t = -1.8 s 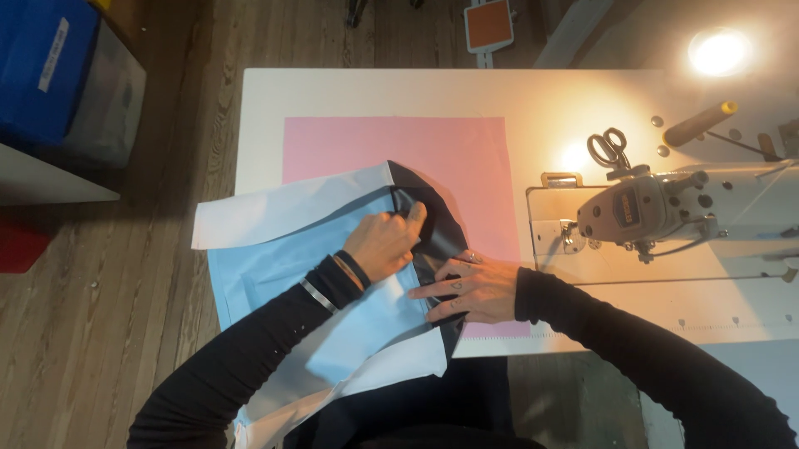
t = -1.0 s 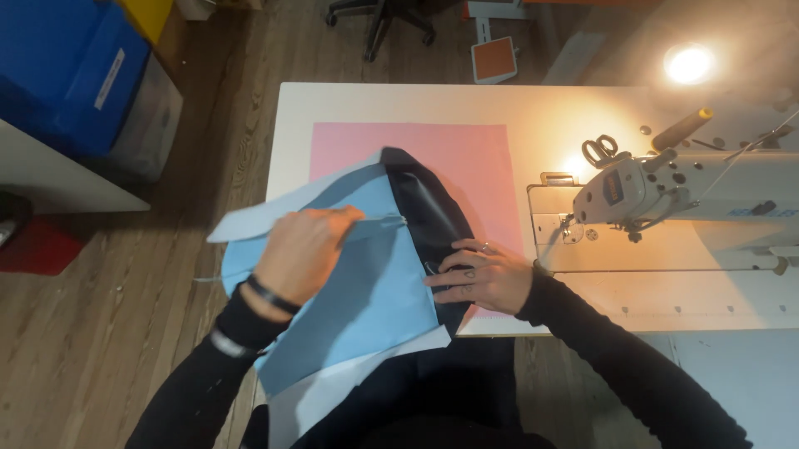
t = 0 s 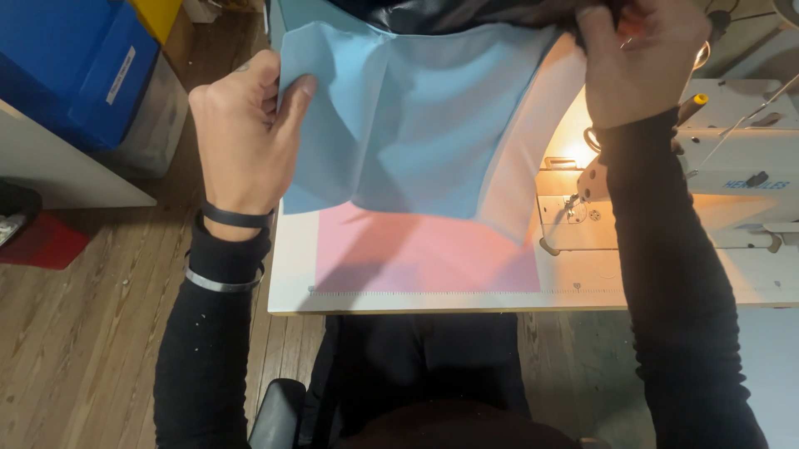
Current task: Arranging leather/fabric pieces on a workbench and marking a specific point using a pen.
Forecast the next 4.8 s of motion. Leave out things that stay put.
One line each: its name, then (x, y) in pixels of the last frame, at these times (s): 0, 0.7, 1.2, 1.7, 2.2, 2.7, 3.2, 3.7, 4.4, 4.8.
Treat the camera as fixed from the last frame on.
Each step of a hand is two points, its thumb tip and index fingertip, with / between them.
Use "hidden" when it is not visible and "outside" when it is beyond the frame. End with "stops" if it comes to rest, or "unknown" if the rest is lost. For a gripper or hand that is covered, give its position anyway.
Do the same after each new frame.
blue, white and black fabric bag piece: (418, 106) (410, 74) (166, 132) (76, 318) (101, 302) (112, 319) (110, 295) (104, 287) (390, 33) (407, 107)
pink square fabric sheet: (424, 231) (424, 231) (424, 231) (412, 194) (396, 199) (402, 179) stops
left hand: (303, 82)/(287, 95) (268, 57)/(250, 57) (271, 205)/(244, 168) (327, 298)/(320, 275) (339, 338)/(341, 321) (330, 337)/(337, 323) (305, 303)/(307, 285) (234, 216)/(239, 199) outside (246, 203)/(277, 174)
right hand: (589, 6)/(592, 11) outside/(595, 10) (344, 266)/(305, 235) (462, 241)/(439, 203) (444, 240)/(429, 200) (431, 239)/(429, 195) (436, 248)/(433, 203) (437, 250)/(433, 205) (466, 84)/(384, 90) (584, 140)/(537, 118)

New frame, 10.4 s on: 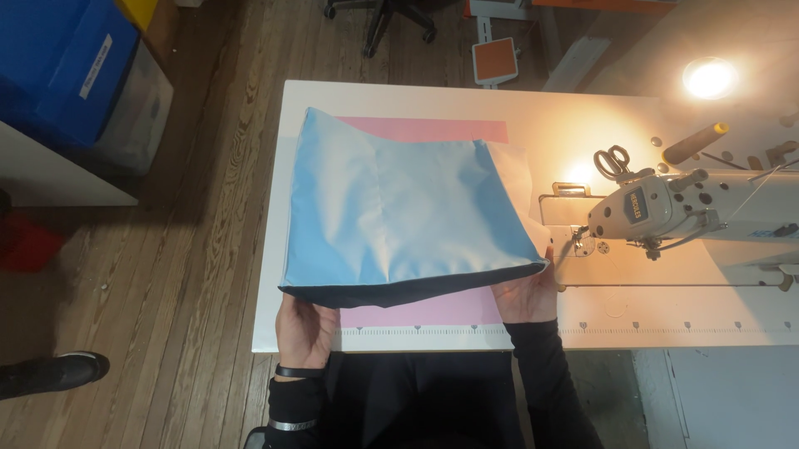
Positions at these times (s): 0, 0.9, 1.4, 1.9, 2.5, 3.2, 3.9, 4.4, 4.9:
pink square fabric sheet: (407, 222) (407, 222) (407, 222) (407, 222) (407, 222) (407, 222) (429, 217) (424, 224) (424, 224)
left hand: (290, 279)/(311, 267) (289, 279)/(313, 271) (289, 277)/(311, 269) (288, 280)/(308, 268) (259, 258)/(260, 243) (282, 349)/(271, 331) (339, 348)/(322, 316) (205, 253)/(210, 254) (295, 282)/(324, 268)
right hand: (552, 249)/(520, 233) (550, 247)/(520, 234) (549, 245)/(516, 229) (550, 246)/(517, 229) (556, 242)/(517, 224) (582, 325)/(589, 309) (536, 344)/(546, 318) (551, 261)/(570, 224) (433, 285)/(422, 258)

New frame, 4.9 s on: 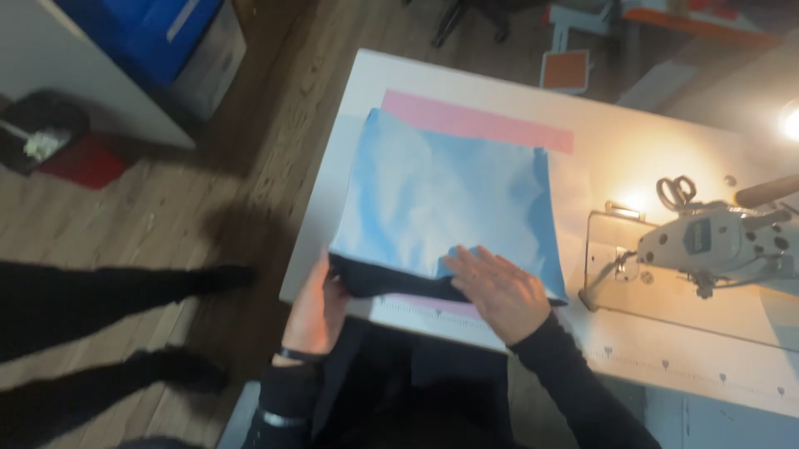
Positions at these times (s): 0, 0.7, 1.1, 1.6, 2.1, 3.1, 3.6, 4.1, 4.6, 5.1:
blue, white and black fabric bag piece: (449, 212) (450, 229) (478, 226) (459, 242) (443, 270) (396, 267) (329, 251) (350, 142) (397, 152) (251, 89)
left hand: (321, 256)/(351, 248) (328, 262)/(349, 246) (465, 219)/(435, 224) (426, 260)/(424, 240) (350, 315)/(329, 295) (396, 297)/(391, 314) (394, 326)/(410, 291) (226, 273)/(255, 249) (348, 204)/(329, 142) (185, 117)/(178, 132)
right hand: (457, 286)/(451, 257) (457, 295)/(452, 281) (524, 259)/(508, 263) (485, 322)/(469, 308) (572, 316)/(588, 308) (448, 242)/(466, 215) (406, 223)/(405, 216) (456, 130)/(452, 130) (389, 99)/(384, 102) (363, 31)/(383, 52)

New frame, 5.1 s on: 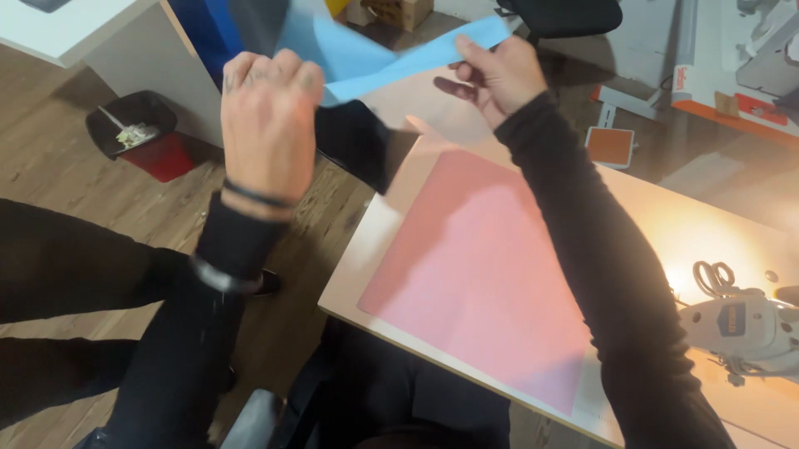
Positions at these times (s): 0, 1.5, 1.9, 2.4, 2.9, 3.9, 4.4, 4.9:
blue, white and black fabric bag piece: (362, 81) (455, 216) (456, 220) (455, 222) (449, 216) (423, 215) (426, 219) (432, 205)
left hand: (313, 94)/(305, 105) (425, 305)/(436, 305) (417, 320)/(441, 306) (442, 324)/(451, 310) (418, 330)/(448, 342) (436, 336)/(450, 333) (440, 317)/(471, 307) (450, 322)/(482, 277)
right hand: (464, 48)/(477, 69) (481, 265)/(475, 257) (490, 229)/(484, 223) (507, 181)/(499, 177) (512, 201)/(505, 190) (509, 214)/(504, 208) (509, 217)/(503, 212) (572, 351)/(580, 317)

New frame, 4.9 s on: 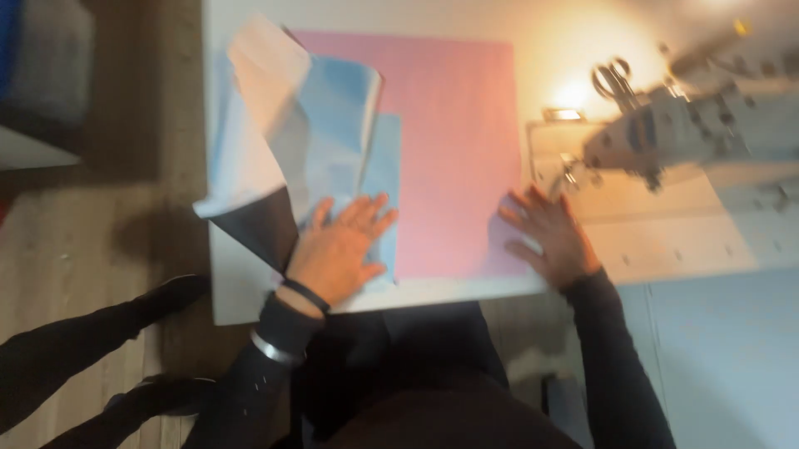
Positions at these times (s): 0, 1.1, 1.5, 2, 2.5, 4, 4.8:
blue, white and black fabric bag piece: (306, 156) (290, 154) (288, 148) (288, 146) (287, 141) (286, 153) (279, 151)
left hand: (380, 271)/(393, 211) (380, 243)/(386, 183) (368, 239)/(377, 177) (369, 234)/(378, 175) (366, 234)/(377, 175) (368, 240)/(376, 171) (368, 240)/(376, 171)
right hand: (506, 243)/(502, 208) (512, 246)/(506, 209) (513, 250)/(505, 212) (514, 249)/(504, 207) (517, 253)/(505, 209) stops

